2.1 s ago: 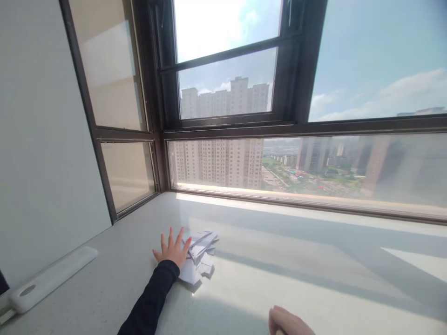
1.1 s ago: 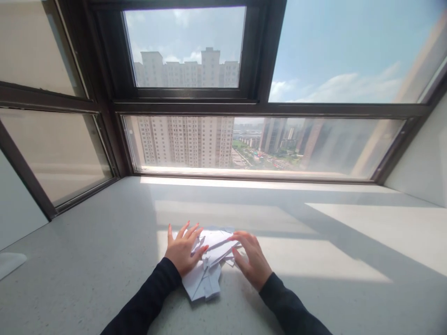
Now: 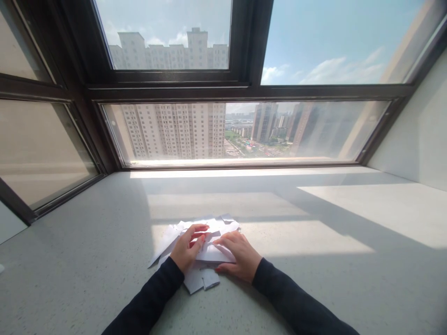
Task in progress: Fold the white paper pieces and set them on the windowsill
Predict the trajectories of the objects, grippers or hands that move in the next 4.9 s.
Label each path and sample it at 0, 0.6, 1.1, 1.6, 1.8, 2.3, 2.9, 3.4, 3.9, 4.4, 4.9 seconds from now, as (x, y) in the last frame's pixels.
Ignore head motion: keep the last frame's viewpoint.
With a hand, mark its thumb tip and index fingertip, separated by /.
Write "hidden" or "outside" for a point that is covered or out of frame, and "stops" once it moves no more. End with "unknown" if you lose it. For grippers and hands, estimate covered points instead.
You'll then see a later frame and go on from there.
white paper boat: (212, 248) (195, 220) (192, 220) (210, 239) (213, 243) (213, 242) (212, 239) (203, 231) (164, 211) (164, 211) (168, 217)
white paper boat: hidden (219, 230) (224, 231) (223, 232) (220, 230) (218, 238) (215, 236) (205, 229) (167, 209) (166, 208) (169, 214)
left hand: (207, 236)/(209, 228) (195, 225)/(196, 225) (191, 222)/(190, 228) (212, 236)/(212, 232) (213, 238)/(213, 231) (216, 245)/(217, 230) (211, 237)/(212, 228) (198, 224)/(201, 219) (163, 209)/(163, 206) (161, 209)/(161, 208) (165, 215)/(166, 212)
right hand: (216, 264)/(216, 245) (227, 240)/(220, 228) (234, 231)/(229, 231) (234, 233)/(227, 233) (232, 238)/(221, 227) (229, 238)/(218, 232) (227, 236)/(224, 226) (228, 236)/(226, 229) (211, 258)/(204, 239) (217, 246)/(222, 249) (214, 254)/(214, 247)

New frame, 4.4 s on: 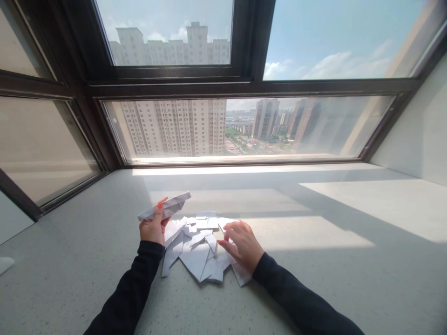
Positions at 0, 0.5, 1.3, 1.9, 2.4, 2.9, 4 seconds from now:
white paper boat: (166, 207) (170, 213) (197, 220) (183, 215) (197, 226) (201, 227) (217, 228)
white paper boat: (169, 205) (172, 211) (199, 217) (185, 214) hidden hidden hidden
white paper boat: (172, 255) (172, 255) (195, 272) (214, 226) (222, 220) (218, 223) (218, 229)
white paper airplane: (196, 262) (196, 262) (222, 290) (224, 274) stops
left hand: (164, 205)/(164, 204) (168, 211)/(169, 208) (193, 220)/(194, 215) (181, 214)/(182, 209) (205, 220)/(206, 217) (206, 221)/(206, 219) (200, 219)/(212, 216)
right hand: (219, 241)/(225, 244) (217, 249)/(217, 243) (202, 273)/(206, 260) (228, 230)/(227, 234) (236, 222)/(238, 225) (235, 219)/(235, 217) (229, 226)/(234, 228)

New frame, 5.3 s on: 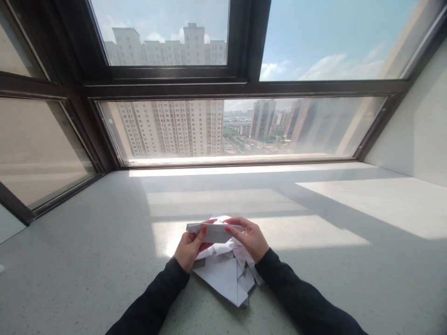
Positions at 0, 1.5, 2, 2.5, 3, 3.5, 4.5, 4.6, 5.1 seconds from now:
white paper boat: (215, 232) (253, 201) stops
white paper airplane: hidden (238, 230) (237, 233) (243, 224) (194, 208) (186, 206) (194, 209) (187, 206) (211, 213)
white paper airplane: (222, 279) (222, 279) (222, 279) (222, 279) (222, 279) (227, 265) (214, 238) (209, 228) (232, 224)
left hand: (208, 227)/(213, 221) (212, 227)/(217, 233) (211, 227)/(217, 234) (209, 227)/(212, 225) (199, 221)/(203, 224) (193, 218)/(198, 220) (198, 221)/(196, 237) (193, 218)/(192, 233) (208, 226)/(209, 246)
right hand: (227, 228)/(226, 222) (259, 196)/(260, 192) (241, 224)/(244, 216) (250, 214)/(248, 214) (239, 221)/(236, 217) (225, 256)/(230, 252) (222, 255)/(228, 254) (224, 249)/(227, 250) (238, 223)/(237, 225)

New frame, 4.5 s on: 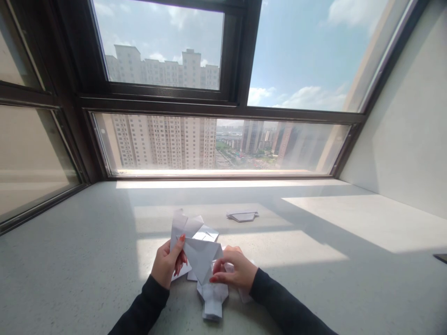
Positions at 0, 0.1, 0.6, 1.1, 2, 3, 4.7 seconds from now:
white paper airplane: (183, 225) (176, 222) (199, 229) (205, 246) (212, 249) (212, 245) (198, 243)
white paper airplane: (201, 256) (197, 245) (219, 241) (216, 247) (217, 249) (218, 247) (211, 242)
white paper airplane: (182, 270) (182, 270) (182, 270) (182, 270) (182, 270) (182, 270) (185, 245)
left hand: (187, 238)/(183, 255) (181, 234)/(179, 250) (196, 243)/(196, 265) (195, 246)/(196, 278) (211, 265)/(209, 278) (208, 259)/(210, 276) (184, 236)/(201, 269)
right hand: (210, 275)/(216, 274) (212, 268)/(215, 268) (226, 239)/(225, 241) (228, 243)/(226, 249) (227, 245)/(224, 248) (221, 247)/(222, 247) (221, 255)/(211, 240)

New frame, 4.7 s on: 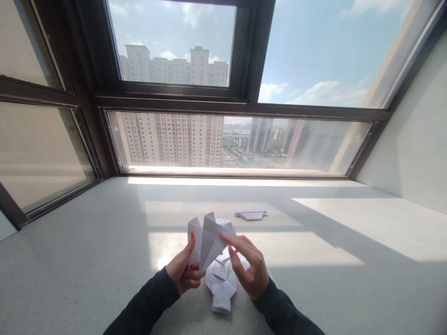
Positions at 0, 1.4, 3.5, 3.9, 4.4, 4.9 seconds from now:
white paper airplane: (210, 237) (206, 247) (257, 226) stops
white paper airplane: (221, 238) (213, 243) hidden hidden hidden hidden
left hand: (193, 231)/(210, 264) (209, 247)/(217, 269) (218, 260)/(224, 261) (217, 260)/(223, 259) (216, 258)/(221, 258) (214, 257)/(218, 256)
right hand: (230, 251)/(221, 236) (221, 253)/(211, 246) (261, 226)/(265, 233) (263, 225)/(265, 229) (264, 226)/(271, 225) (265, 226)/(271, 222)

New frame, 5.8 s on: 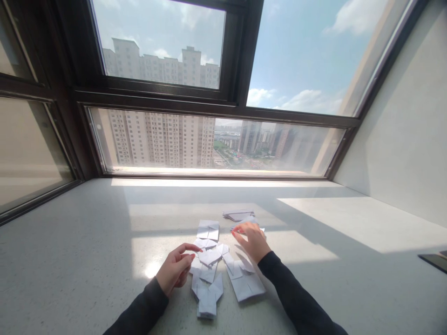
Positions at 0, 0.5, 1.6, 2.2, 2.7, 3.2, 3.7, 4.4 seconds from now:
folded paper square: (208, 230) (208, 230) (210, 222) (200, 219) (204, 217) (211, 213) (224, 208) (174, 230)
folded paper square: (206, 271) (206, 271) hidden (173, 235) (166, 229) (180, 244) (194, 262) (172, 235)
folded paper heart: (205, 244) (205, 244) hidden (180, 233) (176, 230) (196, 244) (214, 240) (208, 254)
left hand: (197, 254)/(200, 253) (189, 247)/(191, 246) unknown
right hand: (235, 232)/(235, 235) (208, 268)/(213, 247) (215, 240)/(213, 229) (212, 256)/(210, 230) (217, 255)/(213, 230) (207, 258)/(215, 226) (220, 242)/(229, 219) (217, 249)/(214, 229)

